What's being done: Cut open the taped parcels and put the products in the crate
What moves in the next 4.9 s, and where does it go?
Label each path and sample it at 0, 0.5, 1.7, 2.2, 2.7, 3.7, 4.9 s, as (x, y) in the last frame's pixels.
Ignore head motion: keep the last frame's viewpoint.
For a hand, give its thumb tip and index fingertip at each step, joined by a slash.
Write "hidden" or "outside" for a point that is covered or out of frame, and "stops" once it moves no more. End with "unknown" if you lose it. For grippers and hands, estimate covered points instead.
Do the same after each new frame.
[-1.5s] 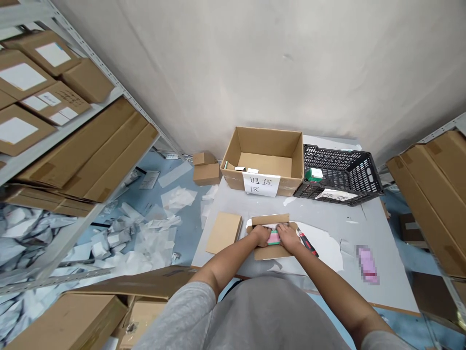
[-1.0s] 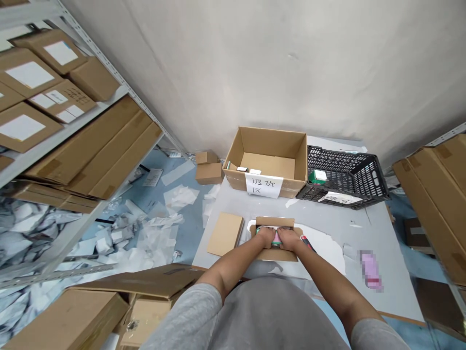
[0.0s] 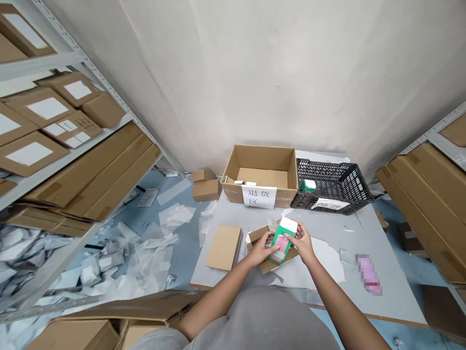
open cardboard parcel with plastic padding: (270, 249) (270, 249) (271, 248) (269, 276) stops
green and white product box: (283, 240) (277, 231) (290, 215) (284, 218) (283, 221) (279, 228) (281, 248)
left hand: (280, 250)/(277, 234) (276, 231)/(275, 227) (281, 255)/(278, 250) (283, 234)/(278, 226) (280, 237)/(273, 226) (283, 241)/(274, 223) (278, 236)/(280, 229)
right hand: (284, 233)/(291, 221) (278, 230)/(280, 219) (292, 219)/(293, 214) (289, 222)/(287, 215) (284, 226)/(285, 214) (285, 228)/(283, 219) (280, 253)/(279, 227)

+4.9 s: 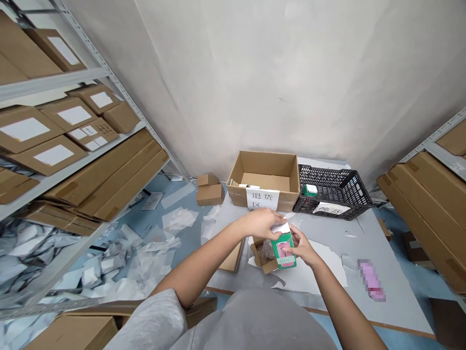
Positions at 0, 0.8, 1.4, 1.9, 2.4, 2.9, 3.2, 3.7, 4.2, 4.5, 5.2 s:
green and white product box: (283, 245) (285, 234) (281, 234) (287, 232) (285, 233) (287, 232) (286, 232) (285, 231) (286, 229) (283, 233) (282, 236)
left hand: (280, 232)/(283, 227) (282, 211)/(286, 210) (274, 230)/(288, 216) (285, 227)/(291, 224) (288, 236)/(298, 220) (277, 232)/(286, 212) (276, 233)/(285, 213) (276, 232)/(284, 212) (274, 224)/(273, 201) (274, 218)/(280, 203) (282, 224)/(289, 212)
right hand: (283, 249)/(282, 226) (283, 244)/(283, 221) (280, 244)/(289, 216) (284, 240)/(297, 208) (282, 244)/(296, 216) (284, 246)/(304, 224) (285, 245)/(304, 225) (283, 245)/(301, 224) (284, 240)/(301, 216) (283, 240)/(290, 220) (282, 241)/(293, 216)

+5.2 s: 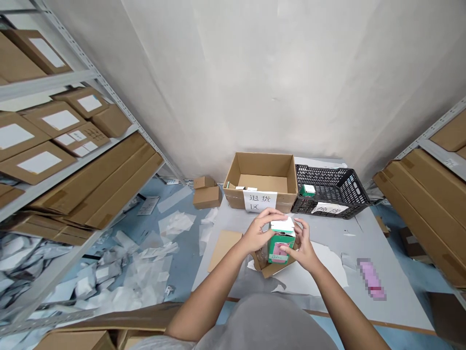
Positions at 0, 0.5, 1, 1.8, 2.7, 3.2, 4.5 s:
green and white product box: (281, 241) (281, 241) (281, 240) (284, 228) (285, 239) (311, 226) (316, 191)
left hand: (281, 229)/(287, 216) (282, 230)/(292, 224) (283, 230)/(292, 224) (284, 244)/(283, 214) (278, 250)/(283, 228) (308, 235)/(313, 213) (319, 195)/(318, 186)
right hand: (281, 245)/(291, 219) (281, 245)/(289, 219) (282, 243)/(287, 219) (287, 240)/(289, 218) (288, 248)/(283, 226) (319, 235)/(319, 212) (320, 194)/(317, 185)

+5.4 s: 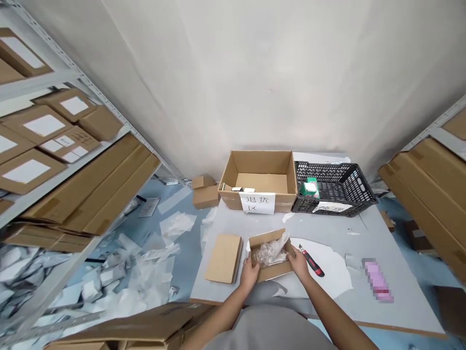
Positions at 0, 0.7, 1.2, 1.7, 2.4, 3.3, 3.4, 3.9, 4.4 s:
open cardboard parcel with plastic padding: (270, 256) (287, 254) (436, 232) hidden hidden (438, 300) stops
flat taped cardboard parcel: (224, 259) (224, 259) (224, 259) (227, 256) (274, 255) stops
red and black utility knife: (312, 262) (312, 262) (312, 262) (312, 262) (312, 262) (308, 253) (307, 255) (309, 255) (283, 250)
right hand: (286, 250)/(285, 245) (318, 260)/(317, 250) (376, 250)/(381, 243) (261, 255)/(258, 249) (288, 247)/(288, 241) (307, 258)/(309, 252) (310, 262)/(310, 255) (306, 250)/(304, 249) (280, 252)/(279, 249)

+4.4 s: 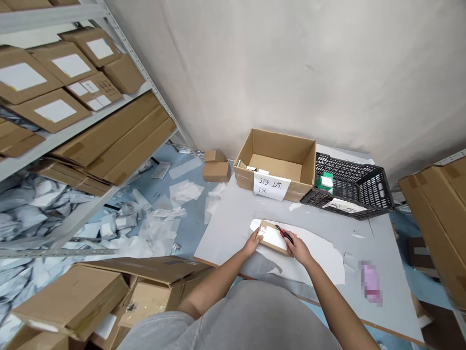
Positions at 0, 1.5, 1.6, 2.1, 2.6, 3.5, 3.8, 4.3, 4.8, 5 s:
red and black utility knife: (285, 235) (280, 240) (286, 241) (293, 243) (305, 249) (309, 251) (311, 250) (300, 242) (304, 256) (304, 257)
left hand: (265, 235)/(261, 224) (260, 235)/(258, 228) (260, 235)/(258, 228) (274, 247)/(281, 226) (275, 251)/(281, 227) (279, 253)/(281, 227) (287, 241)/(287, 228) (287, 239)/(289, 227) (289, 239)/(290, 228) (290, 240)/(290, 228)
right hand: (283, 237)/(281, 234) (284, 242)/(283, 242) (287, 244)/(287, 244) (293, 245)/(293, 245) (306, 251)/(305, 253) (310, 252)/(308, 254) (305, 247)/(305, 251) (293, 243)/(295, 243) (299, 245)/(298, 250) (299, 245)/(298, 249)

